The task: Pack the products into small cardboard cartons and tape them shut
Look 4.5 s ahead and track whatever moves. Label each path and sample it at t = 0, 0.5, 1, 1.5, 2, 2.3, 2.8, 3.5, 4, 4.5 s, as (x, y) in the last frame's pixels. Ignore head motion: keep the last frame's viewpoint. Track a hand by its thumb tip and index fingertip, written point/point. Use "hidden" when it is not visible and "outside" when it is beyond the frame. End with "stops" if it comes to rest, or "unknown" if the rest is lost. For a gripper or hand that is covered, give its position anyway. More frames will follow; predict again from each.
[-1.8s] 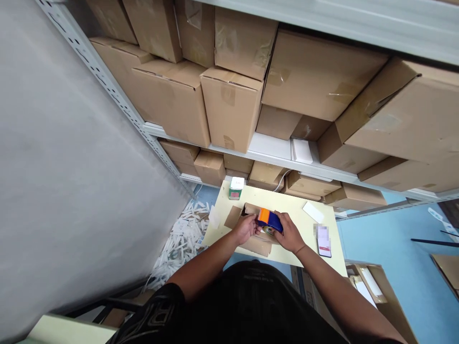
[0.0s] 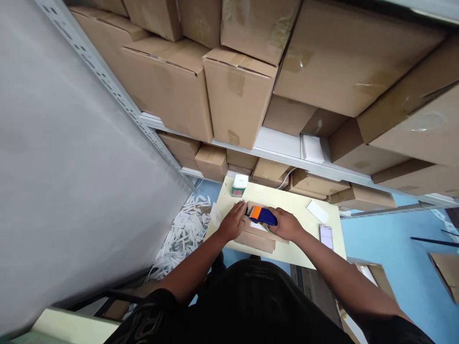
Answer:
blue and orange tape dispenser: (263, 216) (266, 216) (274, 214) (320, 229) (309, 230) (301, 228) (307, 228) (314, 234) (298, 241) (297, 224)
left hand: (244, 220)/(246, 206) (253, 227)/(253, 208) (255, 226)/(255, 209) (254, 226)/(254, 208) (254, 226)/(252, 206) (255, 225)/(252, 206) (253, 226)/(255, 209) (254, 226)/(256, 210) (255, 226)/(256, 209) (250, 215)/(246, 205)
right hand: (268, 225)/(266, 208) (272, 226)/(269, 205) (279, 226)/(275, 205) (324, 240)/(320, 219) (312, 239)/(309, 221) (305, 237)/(302, 219) (309, 237)/(306, 219) (317, 245)/(312, 225) (295, 242)/(294, 233) (295, 234)/(298, 222)

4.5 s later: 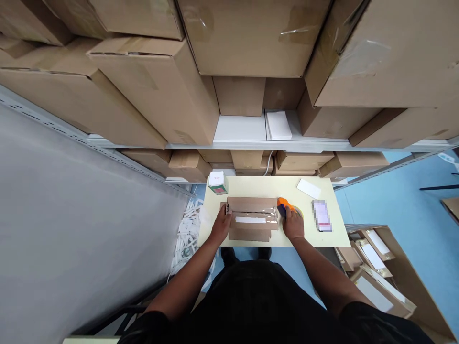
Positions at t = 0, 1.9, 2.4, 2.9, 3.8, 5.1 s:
small cardboard carton: (252, 218) (252, 225) (256, 232) (255, 230) (247, 243) outside
left hand: (231, 212)/(228, 203) (227, 234)/(229, 226) (236, 254)/(235, 234) (240, 253)/(236, 237) (212, 289)/(215, 276) outside
right hand: (285, 218)/(287, 205) (274, 240)/(274, 226) unknown

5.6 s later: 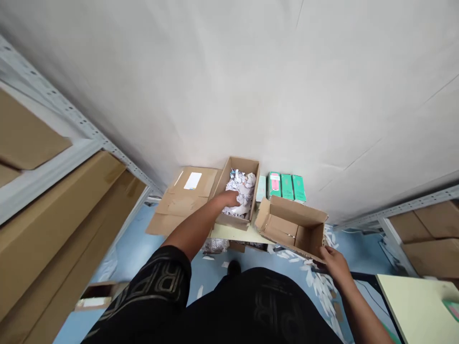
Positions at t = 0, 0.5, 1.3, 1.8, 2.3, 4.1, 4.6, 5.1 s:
small cardboard carton: (293, 229) (290, 231) (286, 225) (327, 246) outside outside outside outside
green and white product box: (452, 309) (452, 309) (452, 309) (452, 309) (452, 309) outside (436, 335) (418, 324)
small wad of crumpled paper: hidden hidden (265, 200) (307, 236) (441, 314) outside outside (450, 316)
right hand: (318, 247)/(315, 251) (312, 251)/(310, 255) (311, 242)/(310, 248) (355, 279)/(349, 282) outside outside outside unknown

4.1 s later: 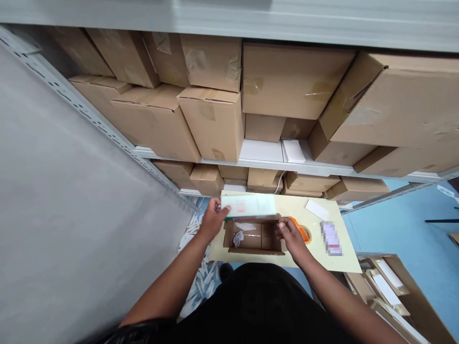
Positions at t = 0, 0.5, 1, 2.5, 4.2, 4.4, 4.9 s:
small cardboard carton: (254, 235) (254, 236) (253, 241) outside outside outside outside
green and white product box: (248, 205) (254, 235) (250, 235) outside outside outside outside
small wad of crumpled paper: (239, 238) (239, 242) (239, 245) outside outside outside hidden
left hand: (229, 206)/(221, 206) (237, 237)/(235, 238) (233, 245)/(229, 231) unknown
right hand: (280, 223)/(277, 221) (271, 238)/(274, 241) unknown

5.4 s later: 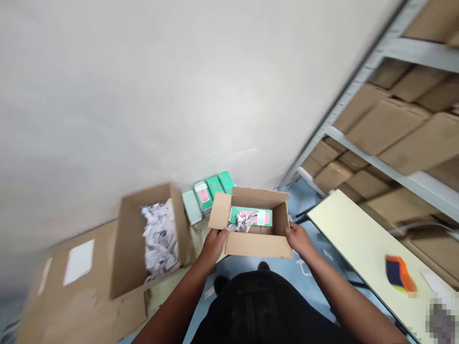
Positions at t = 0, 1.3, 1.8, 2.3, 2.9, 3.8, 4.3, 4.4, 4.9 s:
small cardboard carton: (257, 223) (363, 232) (365, 228) (369, 226) stops
green and white product box: (252, 217) (372, 228) (372, 218) (380, 220) stops
wad of crumpled printed paper: (244, 222) (356, 226) (358, 220) (363, 220) (365, 223) (365, 223) hidden hidden hidden
left hand: (228, 227)/(228, 220) (358, 218)/(353, 218) (357, 208)/(353, 210) (361, 205)/(353, 204) (368, 212)/(369, 211) (368, 208)/(368, 210) (372, 203)/(367, 207) (369, 202)/(365, 205) (383, 203)/(381, 201)
right hand: (286, 228)/(283, 232) (394, 254)/(389, 256) (391, 242)/(386, 248) unknown

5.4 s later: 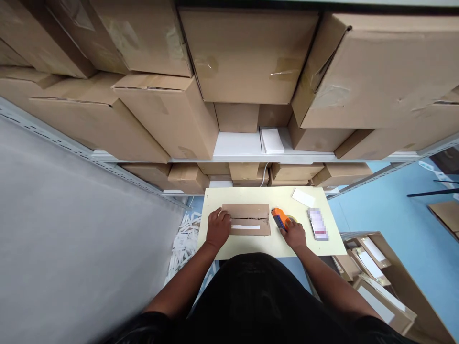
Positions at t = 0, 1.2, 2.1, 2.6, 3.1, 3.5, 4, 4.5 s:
blue and orange tape dispenser: (283, 221) (246, 219) (246, 220) (243, 223) (246, 219) (283, 216) (287, 219) (283, 224)
left hand: (230, 220)/(233, 219) (225, 210)/(234, 214) (208, 215)/(211, 215) (217, 219)/(216, 211) (228, 227)/(230, 212) stops
right hand: (282, 228)/(284, 222) (247, 217)/(258, 223) (243, 217)/(256, 222) (242, 219)/(253, 223) (242, 218)/(253, 218) (280, 213)/(294, 218) (281, 218)/(292, 219) (274, 223)/(282, 223)

